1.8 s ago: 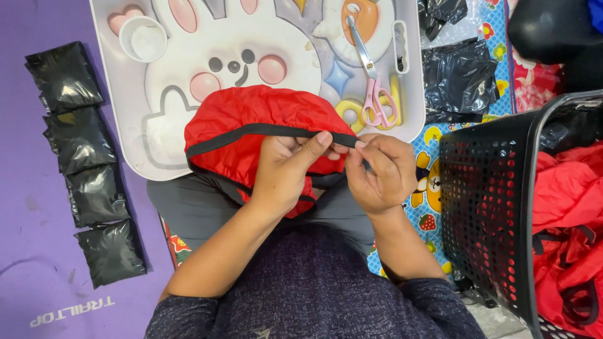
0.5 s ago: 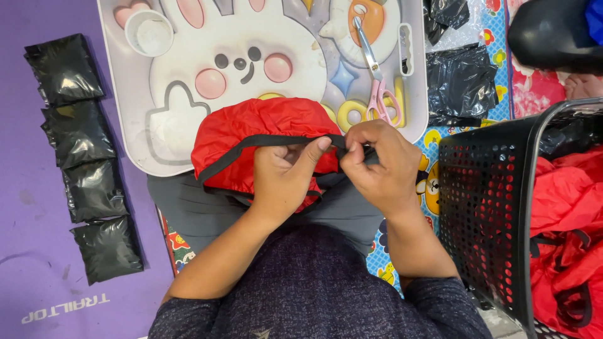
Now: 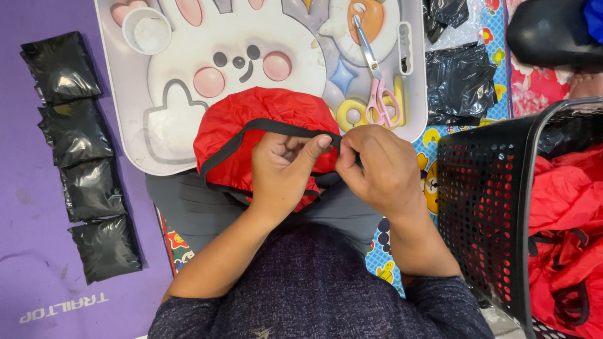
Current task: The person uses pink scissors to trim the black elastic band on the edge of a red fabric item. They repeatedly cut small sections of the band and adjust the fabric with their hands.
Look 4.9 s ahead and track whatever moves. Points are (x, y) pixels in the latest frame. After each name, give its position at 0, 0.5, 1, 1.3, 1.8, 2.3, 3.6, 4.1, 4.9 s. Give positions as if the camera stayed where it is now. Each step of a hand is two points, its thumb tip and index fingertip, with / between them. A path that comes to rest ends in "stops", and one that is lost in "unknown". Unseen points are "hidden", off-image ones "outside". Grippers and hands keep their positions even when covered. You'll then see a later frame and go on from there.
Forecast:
red fabric cover with black elastic trim: (264, 139) (262, 140) (263, 137) (261, 137) (260, 137) (263, 140) (241, 137) (236, 140) (229, 144)
pink-handled scissors: (375, 73) (375, 73) (375, 73) (375, 73) (375, 73) (375, 73) (373, 73) (389, 88) (367, 148)
left hand: (325, 138)/(322, 134) (324, 137)/(318, 133) (328, 140)/(318, 131) (326, 138)/(314, 129) (321, 140)/(308, 129) (322, 141)/(310, 134) (292, 117)/(268, 103) (276, 110)/(260, 102) (279, 122)/(272, 116)
right hand: (342, 136)/(344, 142) (345, 135)/(342, 138) (350, 133)/(350, 138) (341, 133)/(340, 137) (345, 129)/(343, 136) (328, 126)/(332, 131) (374, 120)/(386, 111) (375, 139)/(381, 120) (381, 179)/(384, 166)

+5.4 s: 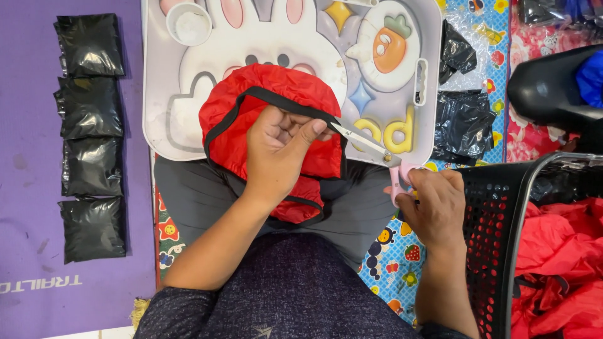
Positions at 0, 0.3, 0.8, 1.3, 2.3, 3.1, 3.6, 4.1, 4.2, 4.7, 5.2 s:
red fabric cover with black elastic trim: (271, 132) (272, 132) (272, 131) (272, 132) (271, 134) (270, 134) (212, 126) (280, 108) (279, 111) (290, 121) (290, 125)
pink-handled scissors: (389, 158) (390, 158) (394, 157) (394, 155) (388, 160) (395, 141) (399, 99) (392, 97) (391, 98) (400, 96) (400, 96)
left hand: (322, 122)/(315, 114) (322, 121)/(314, 111) (321, 123)/(312, 112) (321, 123)/(313, 116) (318, 123)/(310, 117) (303, 105)/(289, 87) outside (323, 80)/(325, 79) (320, 77)/(325, 80) (341, 106)/(343, 106) (337, 114)/(340, 112)
right hand: (395, 184)/(407, 173) (395, 182)/(407, 168) (400, 183)/(415, 165) (405, 180)/(415, 166) (401, 189)/(409, 175) (398, 172)/(407, 160) (395, 139)/(407, 129) (391, 134)/(402, 128) (388, 135)/(403, 128) (350, 136)/(366, 128) (366, 128)/(366, 127)

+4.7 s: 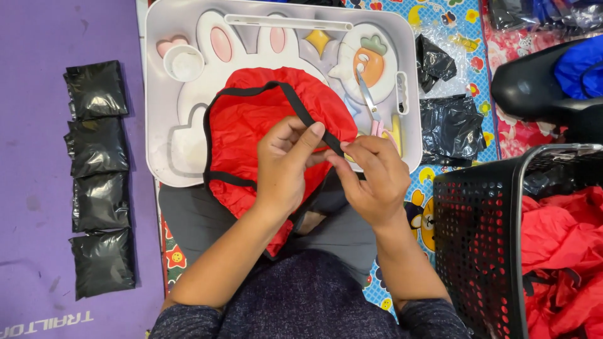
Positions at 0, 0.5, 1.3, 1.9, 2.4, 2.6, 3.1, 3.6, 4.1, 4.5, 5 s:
red fabric cover with black elastic trim: (273, 143) (273, 147) (273, 148) (272, 148) (272, 147) (272, 146) (271, 146) (262, 142) stops
pink-handled scissors: (375, 113) (375, 113) (375, 113) (375, 113) (375, 113) (375, 113) (375, 113) (375, 113) (372, 107) (371, 159) (353, 175)
left hand: (319, 124)/(322, 124) (316, 132)/(320, 130) (316, 136)/(317, 132) (325, 149)/(318, 133) (322, 149)/(315, 133) (319, 148)/(312, 131) (317, 144)/(297, 130) (307, 137)/(296, 111) (315, 138)/(301, 115) (310, 137)/(295, 113) (311, 136)/(297, 113)
right hand: (331, 151)/(344, 142) (343, 142)/(342, 141) (350, 140)/(345, 142) (341, 138)/(339, 140) (338, 139)/(334, 140) (342, 138)/(338, 141) (339, 137)/(334, 142) (385, 152)/(393, 148) (370, 143)/(380, 140) (356, 203)/(369, 178) (363, 206)/(372, 200)

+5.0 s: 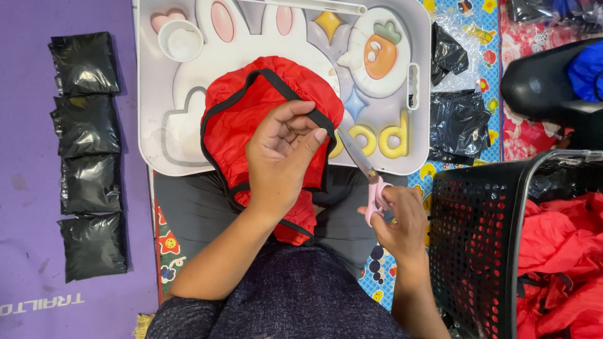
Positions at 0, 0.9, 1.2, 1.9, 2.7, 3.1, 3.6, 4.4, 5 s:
pink-handled scissors: (372, 174) (374, 171) (376, 171) (373, 172) (383, 168) (375, 170) stops
right hand: (369, 202)/(379, 197) (379, 195)/(386, 188) (381, 192)/(387, 186) (381, 198)/(386, 191) (384, 194)/(391, 187) stops

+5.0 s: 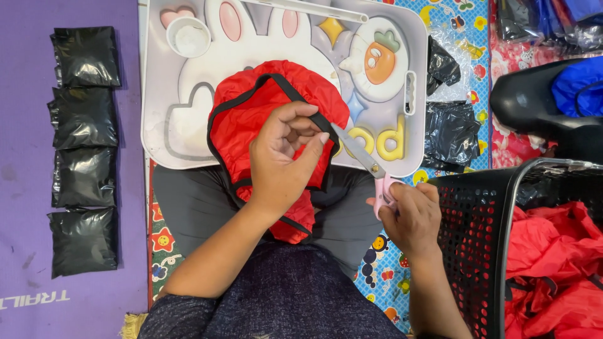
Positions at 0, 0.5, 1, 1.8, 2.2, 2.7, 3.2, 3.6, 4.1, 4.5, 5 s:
red fabric cover with black elastic trim: (275, 136) (273, 135) (273, 135) (271, 135) (269, 135) (273, 137) (275, 135) (292, 139) (301, 146) stops
pink-handled scissors: (377, 170) (376, 173) (374, 170) (374, 169) (386, 152) (383, 126) (382, 114) (389, 110) stops
left hand: (325, 134)/(315, 109) (322, 130)/(309, 102) (321, 131)/(308, 103) (318, 129)/(303, 102) (318, 128)/(300, 103) (321, 134)/(298, 97) (322, 134)/(315, 112) (335, 133)/(337, 134) (336, 141)/(340, 139) (336, 139)/(342, 130) (341, 146)/(343, 143)
right hand: (382, 195)/(388, 188) (379, 198)/(388, 190) (381, 196)/(387, 188) (377, 194)/(387, 187) (381, 186)/(395, 177) (382, 162)/(391, 153) (374, 153)/(389, 142) (343, 154)/(358, 142) (361, 151)/(364, 156) (367, 154)/(372, 155) (373, 146)/(372, 150)

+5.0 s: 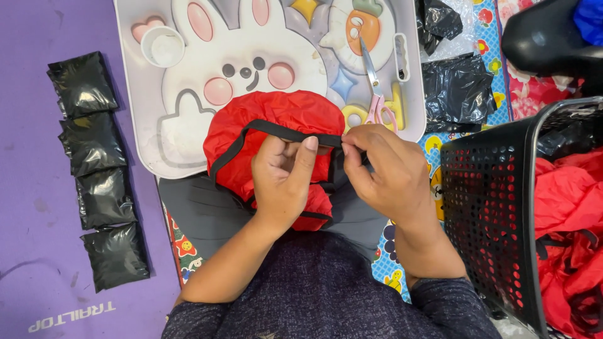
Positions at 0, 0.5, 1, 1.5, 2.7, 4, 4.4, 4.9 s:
red fabric cover with black elastic trim: (273, 151) (276, 153) (276, 153) (276, 153) (272, 152) (273, 153) (273, 155) (289, 153)
left hand: (314, 141)/(317, 138) (314, 143)/(317, 144) (315, 144)/(317, 145) (316, 145)/(317, 145) (307, 138)/(311, 137) (307, 141)/(309, 131) (315, 153)/(305, 134) (277, 135)/(280, 129)
right hand: (346, 137)/(345, 141) (354, 134)/(350, 140) (349, 133)/(348, 140) (342, 136)/(342, 142) (332, 149)/(334, 145) (331, 151)/(337, 156) (334, 151)/(336, 155) (364, 138)/(368, 140)

